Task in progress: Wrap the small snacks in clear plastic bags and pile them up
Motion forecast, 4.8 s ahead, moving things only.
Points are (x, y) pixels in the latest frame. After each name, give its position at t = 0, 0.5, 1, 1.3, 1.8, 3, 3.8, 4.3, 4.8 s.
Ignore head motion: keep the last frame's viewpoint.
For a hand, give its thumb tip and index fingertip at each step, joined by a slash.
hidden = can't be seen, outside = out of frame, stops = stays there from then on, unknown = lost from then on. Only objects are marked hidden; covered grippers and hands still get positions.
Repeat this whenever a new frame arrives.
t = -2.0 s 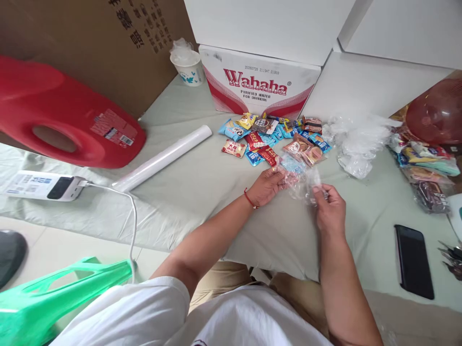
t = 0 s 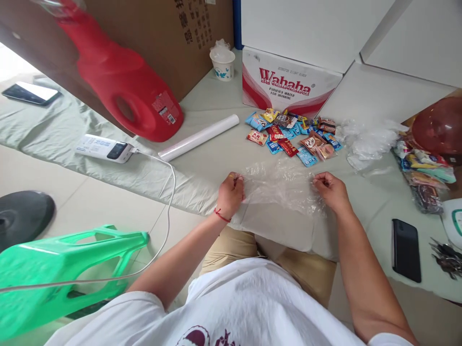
clear plastic wrap sheet: (280, 187) (288, 178) (289, 176) (284, 177) (294, 198) (295, 202) (280, 195) (269, 192) (269, 192)
red snack packet: (287, 147) (287, 147) (287, 147) (287, 147) (287, 147) (287, 147) (287, 147) (287, 147) (295, 131)
left hand: (243, 177)/(243, 180) (260, 161)/(261, 165) (263, 158)/(263, 162) (262, 159)/(263, 164) (267, 158)/(263, 159) (271, 162)/(276, 158) (278, 168)/(278, 158) stops
right hand: (313, 181)/(314, 181) (288, 193)/(295, 178) (303, 187)/(306, 181) (287, 177)/(291, 174) (266, 218)/(262, 219) (260, 218)/(255, 213) (294, 206)/(297, 191) (301, 162)/(302, 157) (290, 132)/(295, 132)

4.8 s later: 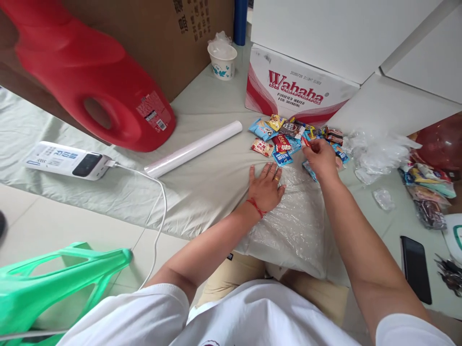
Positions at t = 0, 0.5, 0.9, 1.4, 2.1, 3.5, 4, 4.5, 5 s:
red snack packet: (306, 142) (285, 143) (310, 191) (287, 206) (289, 206) (288, 212) stops
red snack packet: (282, 143) (282, 142) (306, 186) (287, 202) (290, 200) (290, 207) stops
cream and red snack packet: (262, 147) (262, 147) (262, 147) (262, 147) (262, 147) (294, 160) (287, 192) (282, 197) (283, 193)
left hand: (285, 184)/(283, 169) (284, 184)/(283, 170) (281, 178)/(282, 168) (277, 174)/(278, 169) (277, 171)/(279, 170) (277, 179)/(281, 172) (274, 177)/(279, 173) (272, 176)/(272, 163) (276, 174)/(268, 156)
right hand: (301, 143)/(304, 143) (285, 150)/(288, 137) (307, 197)/(305, 176) (283, 220)/(283, 191) (304, 199)/(297, 195) (297, 152)/(292, 154) (288, 183)/(286, 182) (285, 199)/(280, 186) (284, 217)/(285, 194)

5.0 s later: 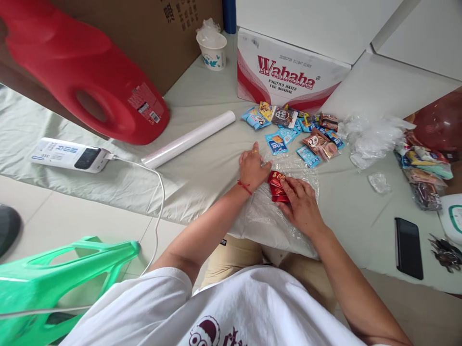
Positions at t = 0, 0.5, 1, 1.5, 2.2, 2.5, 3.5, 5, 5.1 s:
clear plastic wrap sheet: (280, 204) (283, 205) (285, 205) (286, 207) (287, 202) (282, 198) (276, 189) (279, 189) (281, 190)
cream and red snack packet: (276, 180) (278, 182) (283, 186) (284, 192) (287, 191) (281, 189) (275, 187) (271, 186) (271, 185)
left hand: (270, 162)/(262, 145) (280, 168)/(275, 169) (282, 209)/(285, 201) (277, 208)/(286, 204) (279, 202)/(285, 204) (277, 195)/(281, 202) (254, 180)/(255, 185) (258, 171)/(254, 175) (261, 168)/(258, 172)
right hand: (278, 203)/(279, 181) (281, 204)/(281, 184) (284, 204)/(279, 191) (301, 202)/(290, 199) (299, 206)/(291, 203) (289, 183)/(282, 182) (284, 181)/(280, 184) (274, 193)/(266, 184) (274, 192)/(265, 184)

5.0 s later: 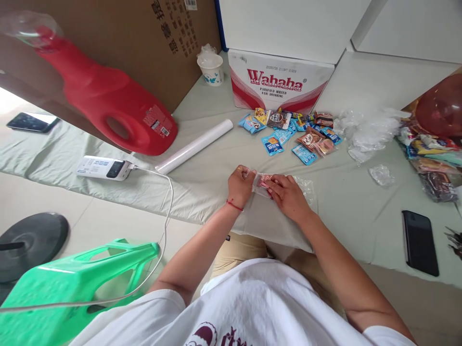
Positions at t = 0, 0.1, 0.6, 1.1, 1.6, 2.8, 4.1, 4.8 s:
clear plastic wrap sheet: (273, 186) (274, 187) (284, 190) (288, 190) (287, 189) (285, 188) (287, 192) (366, 169)
cream and red snack packet: (266, 184) (265, 183) (284, 190) (284, 189) (283, 188) (285, 187) (287, 192) (366, 169)
left hand: (254, 171)/(250, 175) (256, 168)/(254, 172) (272, 186)/(277, 189) (275, 186)/(279, 183) (275, 186)/(279, 183) (281, 191)/(275, 179) (293, 185)/(288, 181) (309, 175)/(307, 173)
right hand: (270, 190)/(262, 183) (269, 190)/(261, 183) (295, 179)/(293, 174) (291, 206)/(290, 198) (292, 210)/(289, 200) (298, 192)/(298, 195) (293, 198)/(288, 198) unknown

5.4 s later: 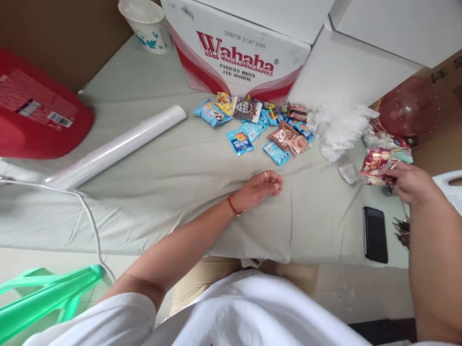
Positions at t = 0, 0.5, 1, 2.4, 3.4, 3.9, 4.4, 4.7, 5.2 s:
clear plastic wrap sheet: (380, 165) (288, 203) (276, 204) (280, 182) (278, 182) (388, 160) (367, 143) (392, 154) (276, 175)
cream and red snack packet: (380, 165) (288, 205) (275, 205) (280, 182) (278, 182) (388, 160) (367, 143) (392, 156) (276, 175)
left hand: (284, 185)/(283, 184) (290, 188)/(280, 191) (281, 191)/(279, 189) (283, 192)/(281, 173) (277, 187)/(281, 177) (275, 184)/(279, 171) (274, 186)/(278, 175) (277, 185)/(279, 179) (266, 163)/(269, 166)
right hand: (375, 170)/(378, 169) (297, 213)/(293, 212) (282, 216)/(278, 203) (278, 194)/(288, 167) (280, 186)/(279, 176) (386, 158)/(395, 161) (366, 145)/(371, 146) (380, 161)/(387, 164) (287, 179)/(285, 167)

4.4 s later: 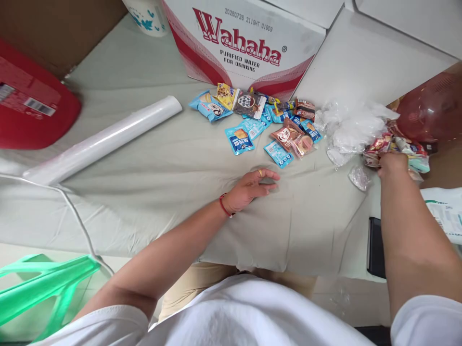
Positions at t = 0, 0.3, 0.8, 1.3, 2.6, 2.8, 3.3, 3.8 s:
clear plastic wrap sheet: (380, 147) (410, 162) (277, 180) (267, 185) (263, 199) (267, 192) (274, 176) (266, 165)
cream and red snack packet: (380, 147) (410, 164) (277, 180) (267, 187) (263, 201) (267, 192) (274, 176) (266, 165)
left hand: (274, 193)/(278, 180) (277, 192)/(280, 184) (266, 167)/(269, 169) (263, 163)/(259, 163) (271, 172)/(260, 172) (271, 177)/(263, 172) (262, 159)/(268, 169) (272, 175)/(272, 161)
right hand: (379, 149)/(384, 151) (394, 169)/(403, 173) (289, 185)/(287, 171) (260, 203)/(272, 177) (262, 208)/(264, 195) (269, 197)/(278, 175) (282, 169)/(286, 155) (289, 172)/(280, 162)

